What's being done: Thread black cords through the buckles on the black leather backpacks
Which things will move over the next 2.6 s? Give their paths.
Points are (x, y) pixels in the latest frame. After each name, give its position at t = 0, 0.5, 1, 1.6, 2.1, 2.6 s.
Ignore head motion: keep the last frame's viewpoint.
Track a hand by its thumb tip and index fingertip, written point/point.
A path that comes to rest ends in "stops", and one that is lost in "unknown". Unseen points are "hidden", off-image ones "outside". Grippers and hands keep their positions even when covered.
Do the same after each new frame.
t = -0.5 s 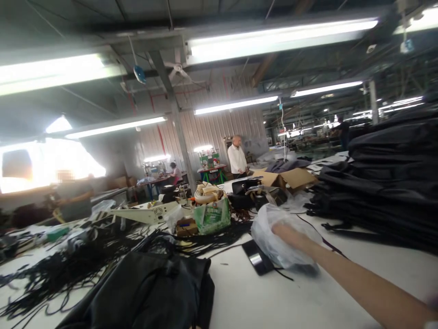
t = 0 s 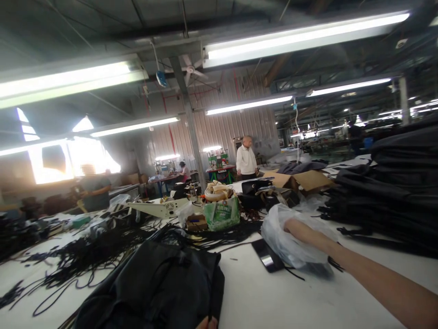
black drawstring cord: hidden (211, 317) (197, 303) (193, 310) (196, 310) (195, 306)
small black cord buckle: hidden (286, 227) (215, 279) (191, 305) (193, 306) (193, 301)
right hand: (289, 228)/(292, 233) (283, 225)/(286, 231) (215, 286)/(213, 284) (188, 304)/(189, 308) (189, 299)/(193, 309) (190, 292)/(192, 304)

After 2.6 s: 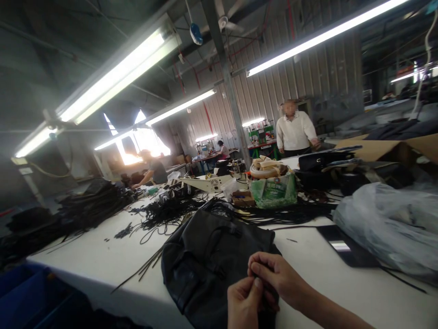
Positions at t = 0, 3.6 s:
black drawstring cord: (255, 276) (264, 278)
left hand: (259, 274)/(272, 297) (267, 281)/(271, 285)
right hand: (249, 264)/(250, 273) (271, 276)/(264, 265)

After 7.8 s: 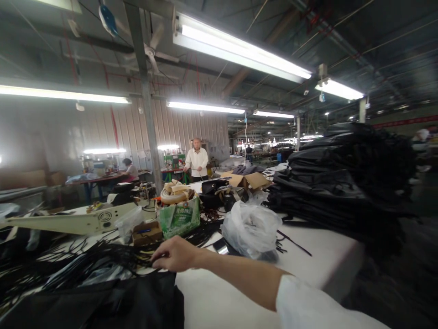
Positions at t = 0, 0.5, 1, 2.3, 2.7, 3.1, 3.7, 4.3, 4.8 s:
black drawstring cord: hidden outside outside outside (183, 327) outside (179, 310) (182, 313) (178, 320)
right hand: (154, 269)/(151, 263) outside outside outside (181, 316)/(171, 321) outside (173, 324)/(162, 326) (172, 326)/(159, 328) outside

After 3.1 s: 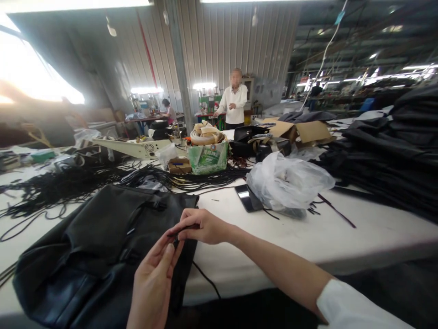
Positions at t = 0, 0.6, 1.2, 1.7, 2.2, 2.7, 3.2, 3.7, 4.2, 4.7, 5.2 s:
black drawstring cord: (186, 232) (193, 224) (195, 226) (192, 229) (189, 221) (194, 222) (193, 223) (186, 228) (187, 227) (187, 228) (185, 230)
small black cord buckle: (174, 241) (181, 236) (181, 235) (179, 236) (170, 233) (172, 233) (181, 231) stops
left hand: (176, 240)/(173, 231) (181, 239)/(183, 230) (183, 236)/(186, 236) (185, 237)/(186, 236) (174, 237)/(171, 230) (177, 236)/(173, 229) (184, 233)/(181, 226) (183, 233)/(181, 225) (184, 233)/(182, 226) (185, 235)/(186, 227) (183, 238)/(186, 226)
right hand: (179, 238)/(172, 232) (186, 231)/(180, 228) (186, 231)/(177, 228) (185, 235)/(176, 233) (187, 225)/(181, 224) (190, 225)/(187, 225) (194, 224)/(190, 224) (190, 228)/(187, 225) (190, 226)/(188, 225) (188, 227)/(187, 225) (184, 230)/(185, 230)

